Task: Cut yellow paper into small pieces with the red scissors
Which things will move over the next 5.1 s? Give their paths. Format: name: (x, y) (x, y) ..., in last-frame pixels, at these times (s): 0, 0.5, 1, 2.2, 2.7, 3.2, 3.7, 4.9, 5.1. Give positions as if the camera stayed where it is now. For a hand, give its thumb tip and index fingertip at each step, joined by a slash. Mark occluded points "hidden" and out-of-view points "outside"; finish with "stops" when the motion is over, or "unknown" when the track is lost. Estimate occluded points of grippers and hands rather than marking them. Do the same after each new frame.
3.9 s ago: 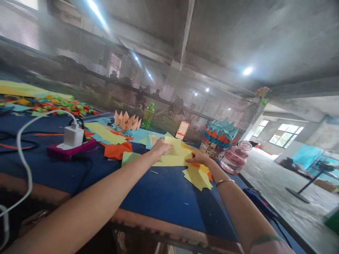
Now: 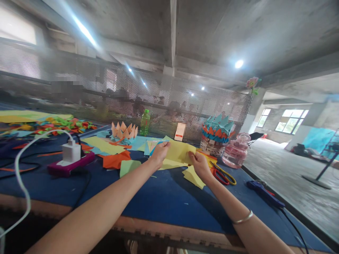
red-handled scissors: (219, 176) (219, 176) (219, 176) (219, 176) (219, 176) (219, 176) (216, 158) (195, 167) (195, 167)
yellow paper sheet: (180, 152) (180, 151) (181, 151) (181, 153) (179, 153) (178, 152) (176, 149) (178, 143) (178, 143)
right hand: (189, 151)/(189, 161) (188, 151)/(189, 160) (185, 154)/(184, 156) (182, 158)/(182, 159) (187, 154)/(186, 158) (222, 175)/(221, 174) (207, 155)/(209, 153) (186, 158)/(192, 169) (186, 158)/(191, 169)

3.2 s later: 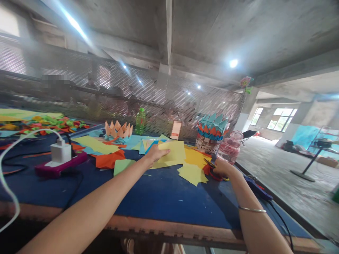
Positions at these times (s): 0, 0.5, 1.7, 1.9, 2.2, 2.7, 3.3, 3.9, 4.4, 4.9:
red-handled scissors: (213, 173) (210, 156) (189, 165) stops
yellow paper sheet: (173, 151) (171, 148) (173, 142) (173, 142) (174, 142) (173, 143) (173, 142) (172, 143) (175, 145) (176, 146)
left hand: (172, 152)/(170, 150) (170, 148)/(168, 147) (171, 143)/(170, 143) (172, 143)/(171, 142) (173, 143)/(172, 142) (173, 143)/(172, 143) (173, 143)/(172, 142) (174, 143)/(172, 142) (177, 145)/(176, 143) (177, 146)/(175, 145)
right hand: (216, 172)/(215, 171) (202, 153)/(204, 151) (181, 156)/(186, 167) (181, 156)/(185, 167) (180, 156)/(186, 166) (182, 156)/(184, 167) (179, 156)/(184, 165) (180, 157)/(184, 166) (183, 156)/(184, 166) (183, 156)/(184, 166)

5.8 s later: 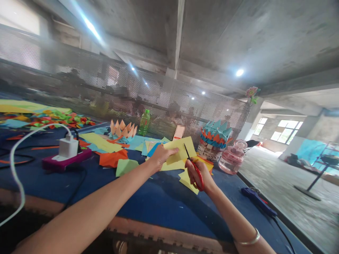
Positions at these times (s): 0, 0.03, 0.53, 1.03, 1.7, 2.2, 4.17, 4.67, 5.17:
left hand: (181, 150)/(179, 149) (181, 150)/(179, 149) (183, 152)/(182, 150) (184, 153)/(182, 150) (184, 153)/(182, 151) (184, 152)/(182, 150) (186, 155)/(185, 151) stops

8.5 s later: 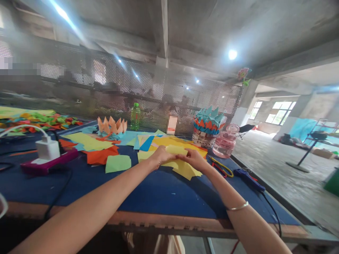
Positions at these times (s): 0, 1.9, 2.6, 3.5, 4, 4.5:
long yellow paper strip: (159, 161) (159, 156) (170, 160) (171, 151) stops
left hand: (182, 156)/(179, 151) (157, 160)/(155, 152) (171, 150)/(177, 151) (169, 145)/(166, 146) stops
right hand: (178, 154)/(181, 157) (183, 153)/(187, 157) (180, 156)/(180, 158) (183, 150)/(185, 152) (189, 148)/(185, 145) (188, 148)/(184, 147)

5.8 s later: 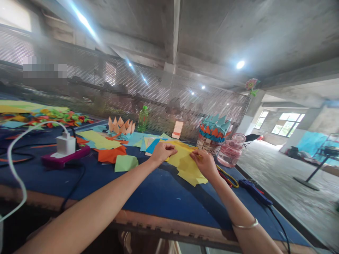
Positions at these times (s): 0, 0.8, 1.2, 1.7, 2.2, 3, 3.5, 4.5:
yellow paper sheet: (182, 157) (183, 157) (183, 157) (183, 157) (183, 158) (182, 160) (182, 162) (183, 164)
long yellow paper strip: (178, 159) (178, 159) (179, 159) (179, 159) (179, 162) (178, 163) (177, 166) (177, 167)
left hand: (177, 151)/(176, 151) (177, 152)/(176, 152) (177, 152)/(177, 152) (178, 152)/(178, 151) (185, 157)/(181, 153) (186, 157)/(181, 157) (186, 165)/(186, 162) (189, 165)/(185, 169)

